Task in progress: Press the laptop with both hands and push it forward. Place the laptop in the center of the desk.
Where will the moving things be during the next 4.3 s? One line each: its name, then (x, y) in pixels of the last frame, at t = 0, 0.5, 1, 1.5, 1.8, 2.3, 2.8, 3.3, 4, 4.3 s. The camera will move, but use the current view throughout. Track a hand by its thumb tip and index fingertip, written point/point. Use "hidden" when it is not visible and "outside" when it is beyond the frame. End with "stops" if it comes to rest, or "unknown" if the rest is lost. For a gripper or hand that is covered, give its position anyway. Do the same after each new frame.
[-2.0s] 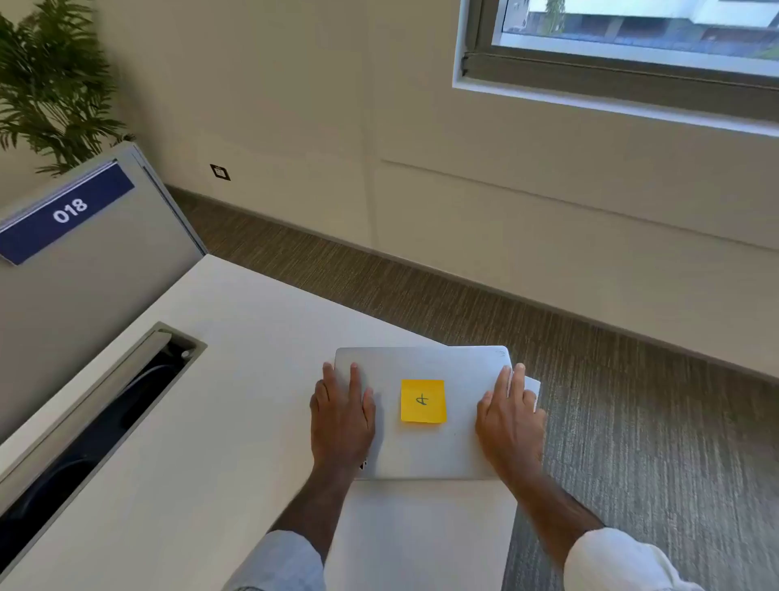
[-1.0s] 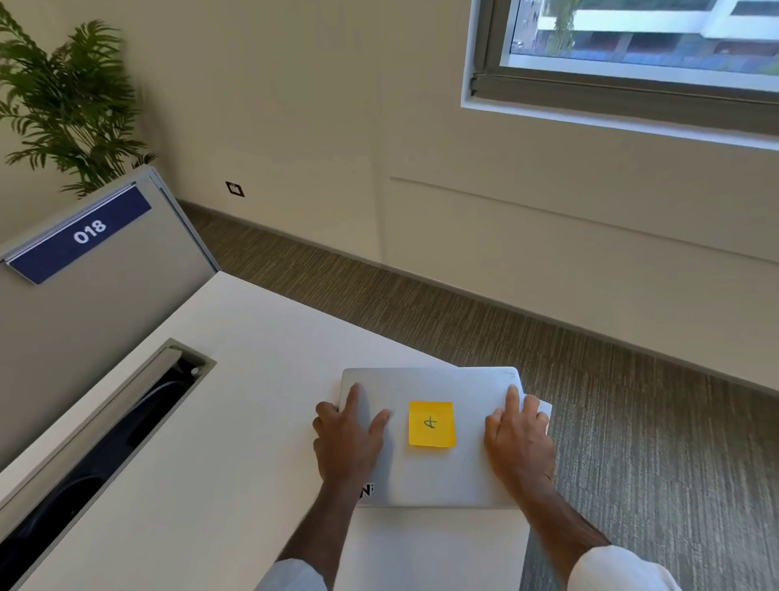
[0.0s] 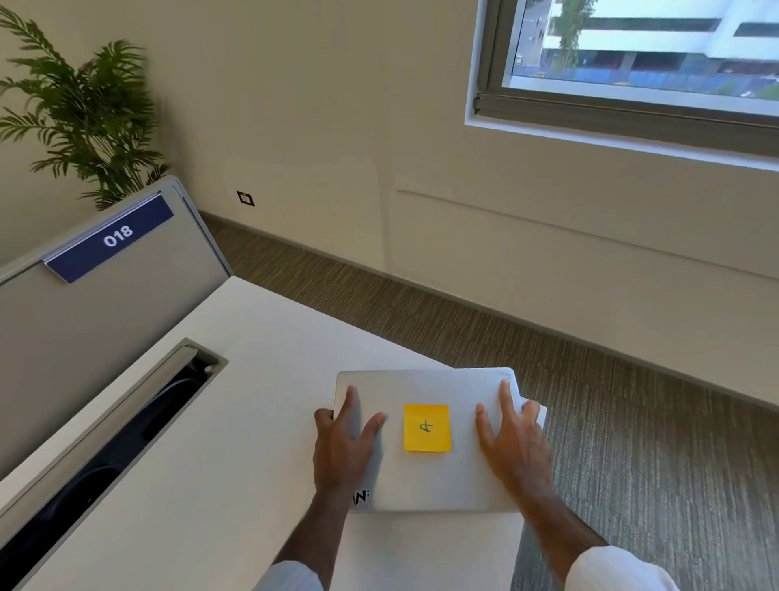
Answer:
silver laptop with yellow sticky note: (426, 439) (402, 450) (361, 467) (306, 498) (266, 529) outside outside outside outside outside
left hand: (382, 413)/(350, 388) (353, 426)/(320, 400) (306, 448)/(272, 423) (240, 488)/(200, 465) (191, 525)/(146, 502) outside outside outside outside outside
right hand: (483, 409)/(509, 383) (460, 414)/(486, 385) (418, 424)/(445, 392) (363, 445)/(390, 407) (325, 464)/(354, 419) (245, 508)/(279, 449) (151, 577)/(193, 499) outside/(114, 586) outside outside

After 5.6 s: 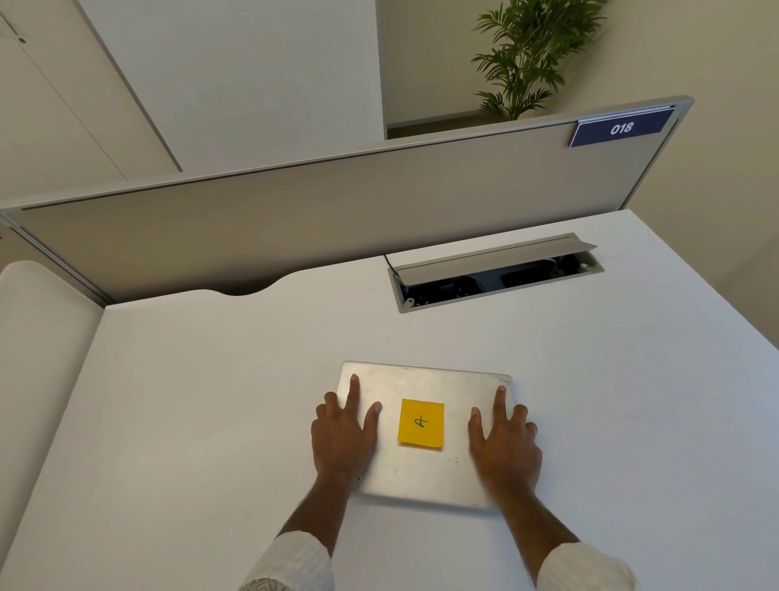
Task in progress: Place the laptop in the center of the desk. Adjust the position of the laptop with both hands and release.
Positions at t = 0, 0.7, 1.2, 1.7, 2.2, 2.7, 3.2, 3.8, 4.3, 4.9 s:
silver laptop with yellow sticky note: (421, 434) (421, 436) (420, 436) (421, 437) (420, 438) (420, 438) (422, 438) (419, 439) (419, 436) (399, 427)
left hand: (373, 406)/(348, 379) (367, 409)/(347, 387) (367, 413)/(350, 393) (375, 411)/(354, 395) (378, 412)/(354, 397) (380, 410)/(354, 391) (385, 407)/(350, 384) (382, 408)/(345, 379) (379, 407)/(339, 383) (353, 410)/(308, 391)
right hand: (477, 413)/(506, 392) (477, 415)/(505, 396) (476, 416)/(504, 396) (477, 417)/(505, 398) (477, 420)/(505, 401) (478, 418)/(506, 396) (479, 414)/(505, 397) (483, 418)/(503, 397) (482, 408)/(501, 385) (456, 384)/(472, 357)

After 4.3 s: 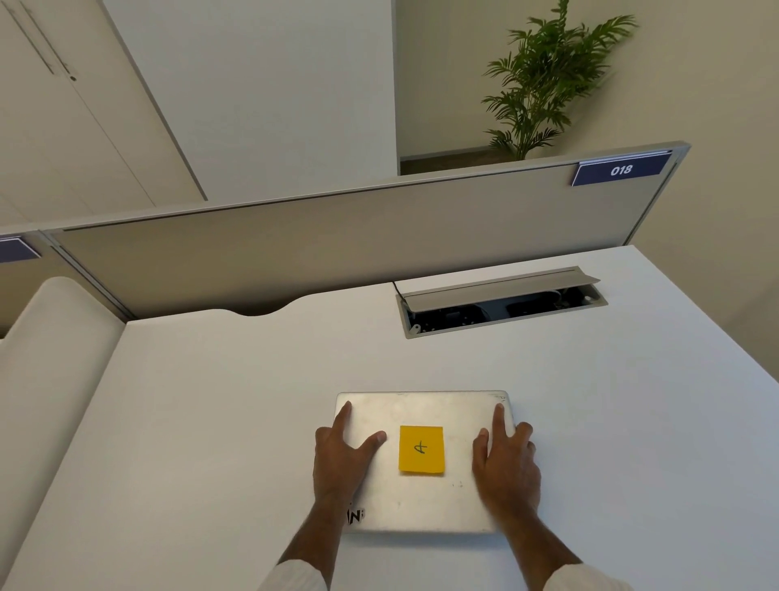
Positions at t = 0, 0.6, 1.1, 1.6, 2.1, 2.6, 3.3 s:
silver laptop with yellow sticky note: (421, 461) (402, 451) stops
left hand: (382, 430)/(344, 404) (358, 431)/(314, 410) (357, 436)/(316, 411) (357, 440)/(321, 412) stops
right hand: (484, 436)/(503, 413) (458, 410)/(475, 384) (456, 415)/(471, 391) (457, 420)/(471, 398) stops

